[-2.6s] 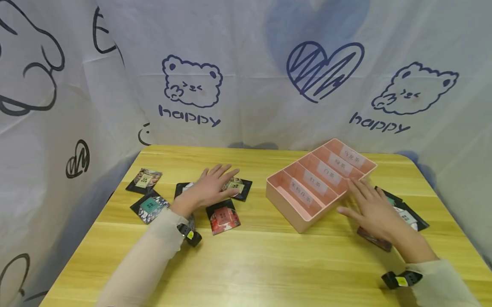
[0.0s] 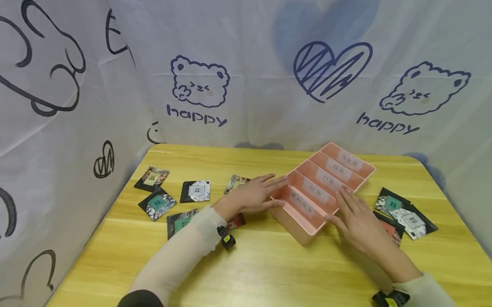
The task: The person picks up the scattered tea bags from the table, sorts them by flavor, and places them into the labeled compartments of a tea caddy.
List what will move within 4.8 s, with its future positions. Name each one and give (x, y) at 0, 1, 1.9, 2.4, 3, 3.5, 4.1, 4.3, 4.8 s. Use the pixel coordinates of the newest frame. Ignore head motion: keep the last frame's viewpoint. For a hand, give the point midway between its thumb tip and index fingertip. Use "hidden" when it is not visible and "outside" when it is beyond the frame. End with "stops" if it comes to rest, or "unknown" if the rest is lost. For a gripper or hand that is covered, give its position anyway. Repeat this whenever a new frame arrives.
pink compartmented tea caddy: (321, 190) (308, 199) (307, 200) (302, 204) (293, 208) (289, 210) (286, 212) stops
right hand: (326, 202) (317, 209) (318, 210) (317, 214) (313, 214) (309, 215) stops

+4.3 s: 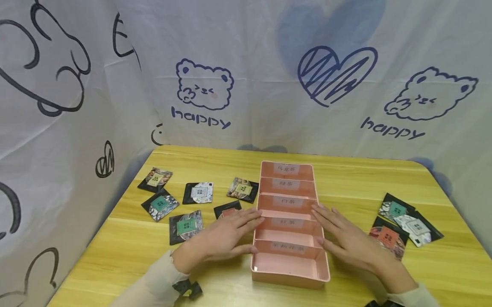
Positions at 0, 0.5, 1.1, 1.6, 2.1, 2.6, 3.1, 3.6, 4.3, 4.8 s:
left hand: (259, 228) (261, 212) (261, 207) unknown
right hand: (310, 220) (308, 221) (308, 220) (311, 221) (325, 216) (352, 214) (359, 221) (362, 226) (363, 233) (365, 239)

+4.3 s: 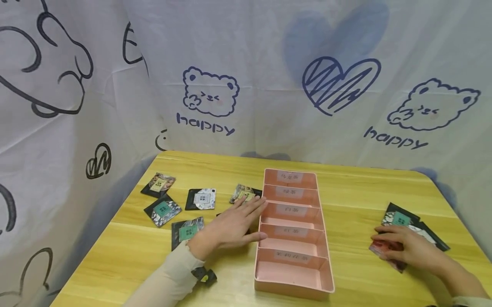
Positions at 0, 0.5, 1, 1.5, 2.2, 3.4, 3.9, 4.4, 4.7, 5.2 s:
red and black tea bag: (390, 250) (391, 253) (394, 254) (391, 247) (368, 225) (346, 198) (340, 194) (327, 202) (319, 209) (313, 222)
right hand: (368, 242) (370, 248) (371, 246) (368, 234) (356, 210) (340, 183) (336, 179) (325, 186) (319, 192) (311, 203)

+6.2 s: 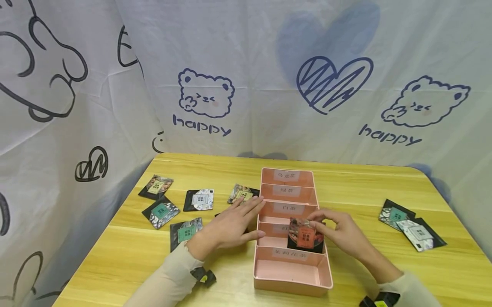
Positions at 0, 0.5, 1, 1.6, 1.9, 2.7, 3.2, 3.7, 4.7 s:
right hand: (303, 218) (300, 229) (298, 233) (298, 232) (298, 233) (312, 220) (331, 216) (345, 213) (373, 209)

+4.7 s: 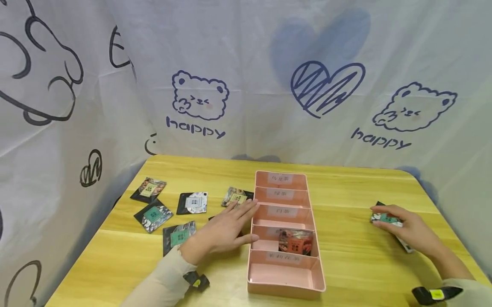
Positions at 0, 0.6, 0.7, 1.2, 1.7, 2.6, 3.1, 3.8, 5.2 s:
white and black tea bag: (408, 242) (408, 242) (408, 242) (408, 242) (407, 237) (413, 249) (400, 236) (383, 226) (351, 214)
right hand: (365, 212) (374, 215) (374, 216) (379, 219) (385, 225) (389, 231) (383, 221) (373, 204) (346, 194)

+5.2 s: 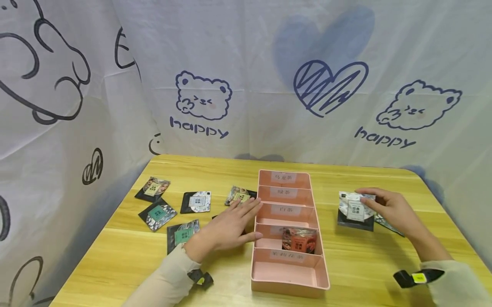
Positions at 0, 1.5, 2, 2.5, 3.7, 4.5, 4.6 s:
white and black tea bag: (356, 211) (308, 207) (300, 206) (299, 214) (297, 219) stops
right hand: (350, 193) (305, 188) (297, 188) (295, 197) (299, 203) (316, 203) (319, 203)

